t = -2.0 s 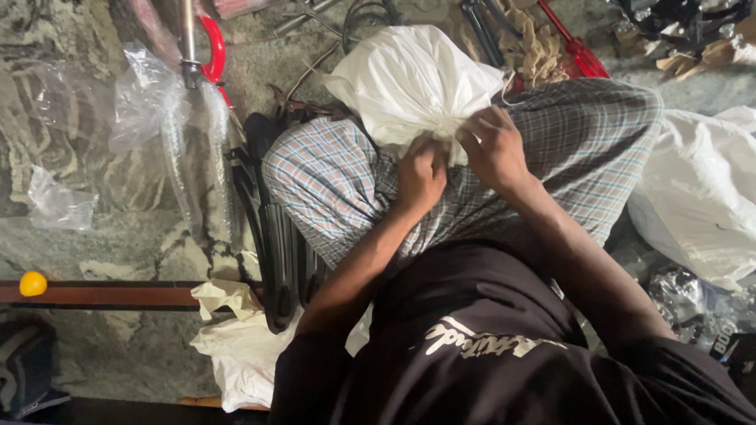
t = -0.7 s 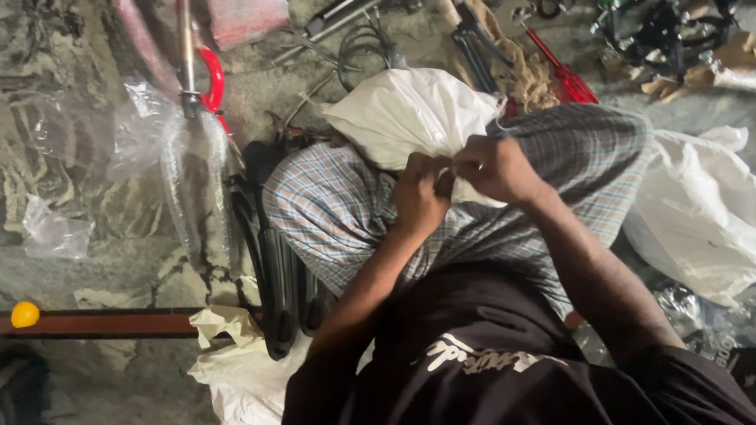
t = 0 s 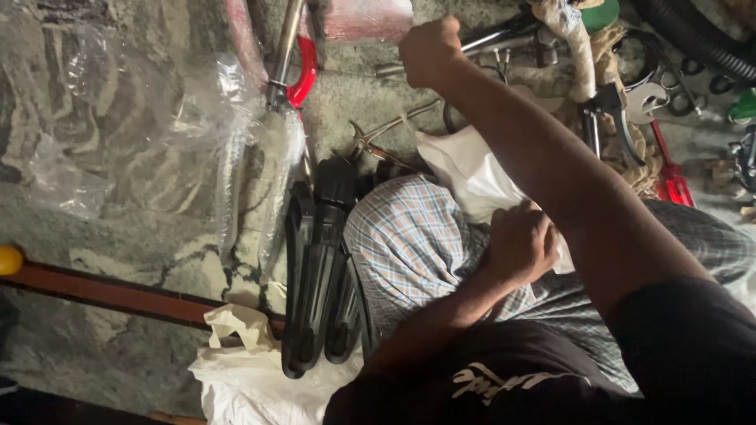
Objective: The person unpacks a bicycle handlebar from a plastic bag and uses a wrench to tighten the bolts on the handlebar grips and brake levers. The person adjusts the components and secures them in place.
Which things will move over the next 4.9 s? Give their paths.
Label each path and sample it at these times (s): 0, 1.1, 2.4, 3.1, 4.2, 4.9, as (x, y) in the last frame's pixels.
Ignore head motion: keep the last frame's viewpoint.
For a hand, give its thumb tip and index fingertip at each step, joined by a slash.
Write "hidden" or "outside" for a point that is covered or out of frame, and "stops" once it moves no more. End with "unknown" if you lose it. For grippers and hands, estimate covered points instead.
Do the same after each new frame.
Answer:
white woven sack: (475, 177) (535, 167) (532, 164) (536, 166) (573, 180) (594, 206)
metal pliers: hidden (580, 260) (580, 220) (576, 226) (740, 305) hidden
left hand: (553, 230)/(545, 227) (556, 222)/(567, 212) (565, 222)/(564, 213) (564, 220)/(565, 211) (603, 263)/(610, 223) (569, 163)/(552, 167)
right hand: (420, 71)/(427, 56) (581, 302)/(571, 288) (581, 249)/(571, 243) (580, 258)/(575, 251) (706, 322)/(695, 319) (589, 249)/(618, 216)

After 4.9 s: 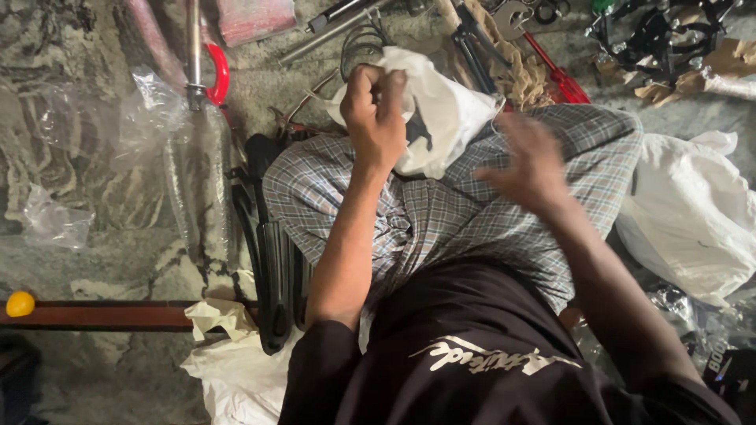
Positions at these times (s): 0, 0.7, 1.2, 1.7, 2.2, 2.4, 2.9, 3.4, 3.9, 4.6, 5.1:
white woven sack: (435, 112) (322, 132) (432, 136) (411, 98) (429, 83) (418, 79) (385, 40) (393, 54) (408, 56) (423, 27) (427, 30)
left hand: (398, 79)/(389, 87) (287, 88)/(301, 97) (392, 166)/(426, 170) (372, 121)/(394, 115) (410, 171)/(382, 144) (362, 125)/(355, 110) (329, 67)/(321, 57) (311, 65)/(317, 57) (333, 68)/(333, 62) outside outside
right hand: (483, 168)/(496, 131) (399, 148)/(394, 129) (531, 46)/(534, 31) (487, 69)/(492, 54) (500, 98)/(510, 84) (512, 77)/(518, 95) (464, 105)/(469, 74) (490, 107)/(498, 88) (498, 123)/(521, 129) outside/(693, 16) outside

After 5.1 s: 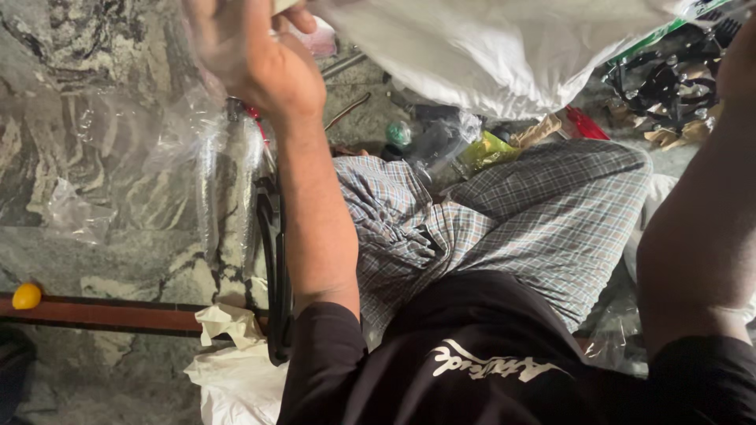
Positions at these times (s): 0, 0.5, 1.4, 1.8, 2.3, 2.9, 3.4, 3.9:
white woven sack: (496, 50) (475, 51) (364, 64) (373, 67) (385, 63) (245, 152) (211, 225) (171, 202)
long dark wrapped bundle: hidden hidden (449, 68) (463, 57) (444, 52) (194, 199) (193, 255) (196, 245)
left hand: outside (435, 96)/(357, 17) (338, 66)/(331, 52) (326, 64)/(337, 58) (343, 62)/(364, 46) (161, 198)/(151, 200) (173, 262)/(152, 278) (273, 104)/(258, 95)
right hand: (747, 15)/(734, 44) (566, 3)/(587, 12) (477, 83)/(478, 57) (466, 108)/(469, 85) (435, 100)/(435, 80) (206, 225)/(183, 197) (215, 263)/(200, 251) (293, 117)/(269, 85)

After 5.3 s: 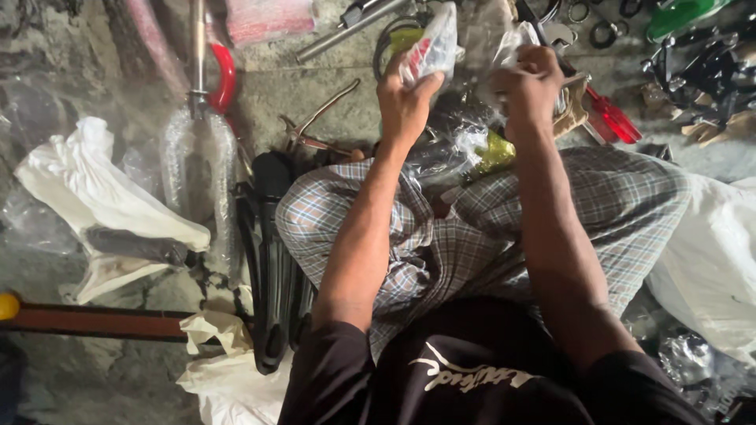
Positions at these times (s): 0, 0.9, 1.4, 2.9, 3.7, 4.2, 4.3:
small parts packet with red print: (431, 50) (109, 259) (70, 290) stops
small clear parts packet: (513, 50) (88, 265) hidden hidden hidden hidden hidden
yellow plastic packet: (384, 81) (384, 81) (384, 81) (419, 103) (425, 129) stops
pair of black handlebar grips: hidden hidden hidden (472, 125) (466, 174) (471, 156) (476, 157)
clear plastic wrapper: hidden hidden hidden (472, 125) (466, 169) (471, 153) (476, 152)
left hand: (435, 77)/(424, 54) (103, 266)/(96, 264) (181, 247)/(139, 248) (438, 127)/(417, 112) (475, 157)/(471, 150) (451, 144)/(457, 146) (456, 149)/(460, 152)
right hand: (502, 78)/(517, 53) (114, 282)/(85, 261) (162, 250)/(151, 244) (492, 143)/(498, 118) (498, 144)/(495, 138) (459, 181)/(464, 159) (470, 175)/(473, 154)

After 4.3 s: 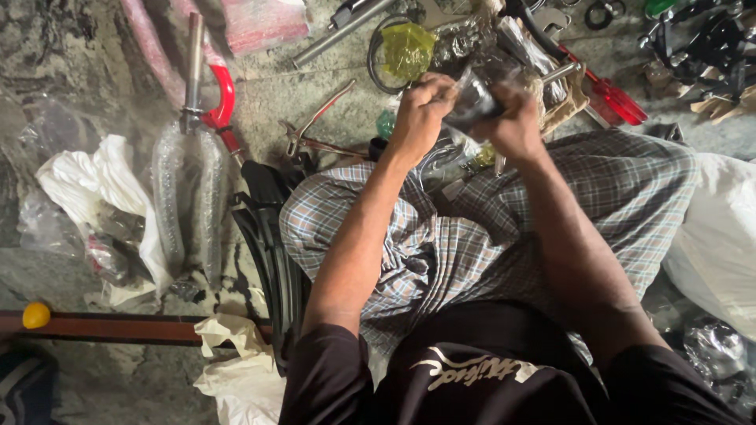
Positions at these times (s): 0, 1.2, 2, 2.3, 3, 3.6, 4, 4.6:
pair of black handlebar grips: (475, 100) (478, 102) (493, 129) (495, 126) (492, 95) (406, 79) (386, 91) (358, 109)
clear plastic wrapper: (475, 94) (478, 99) (490, 119) (493, 117) (510, 112) (463, 106) (556, 88) (628, 102)
pair of black handlebar grips: (442, 161) (442, 161) (442, 161) (442, 161) (442, 161) (442, 161) (442, 161) (466, 128)
whitish translucent plastic wrapper: (444, 161) (444, 161) (444, 161) (444, 161) (444, 161) (444, 161) (444, 161) (467, 118)
left hand: (452, 92)/(458, 97) (474, 97)/(474, 96) (472, 142)/(476, 93) (479, 132)/(474, 97) (494, 130)/(493, 116) (405, 58)/(401, 50) (374, 65)/(339, 40) (455, 93)/(451, 95)
right hand: (470, 120)/(472, 98) (480, 103)/(487, 81) (492, 154)/(477, 112) (501, 150)/(488, 101) (513, 118)/(519, 83) (493, 102)/(496, 102) (606, 88)/(619, 77) (462, 128)/(482, 88)

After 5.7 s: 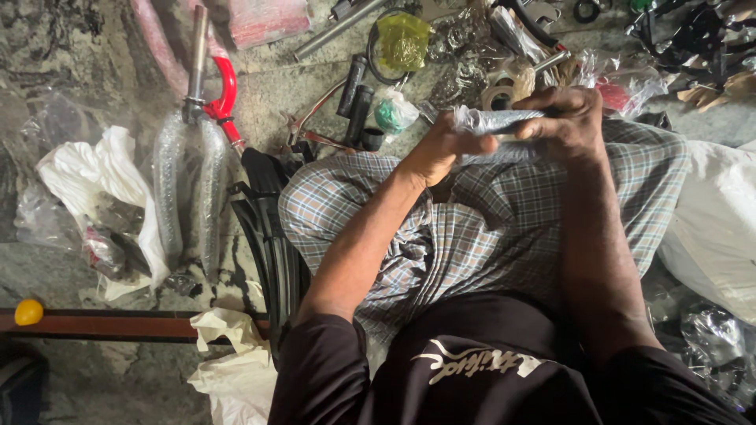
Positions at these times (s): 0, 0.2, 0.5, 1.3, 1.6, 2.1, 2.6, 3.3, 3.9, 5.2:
pair of black handlebar grips: (499, 132) (497, 138) (500, 141) (500, 124) (486, 112) (485, 124) (474, 111) (457, 109) (371, 76) outside
whitish translucent plastic wrapper: (494, 130) (494, 138) (498, 145) (496, 125) (477, 107) (481, 114) (463, 102) (487, 134) (552, 60) outside
left hand: (488, 132)/(495, 120) (474, 129)/(490, 123) (497, 142)/(470, 142) (493, 121)/(468, 130) (469, 85)/(449, 109) (450, 103)/(444, 86) (467, 89)/(443, 88) (472, 97)/(468, 77) (356, 49)/(366, 39) (724, 166)/(747, 149)
right hand: (523, 128)/(524, 112) (530, 138)/(528, 116) (531, 119)/(536, 117) (535, 76)/(540, 93) (491, 107)/(500, 88) (476, 138)/(462, 99) (467, 122)/(484, 78) (483, 117)/(484, 88) (597, 71)/(599, 64) outside

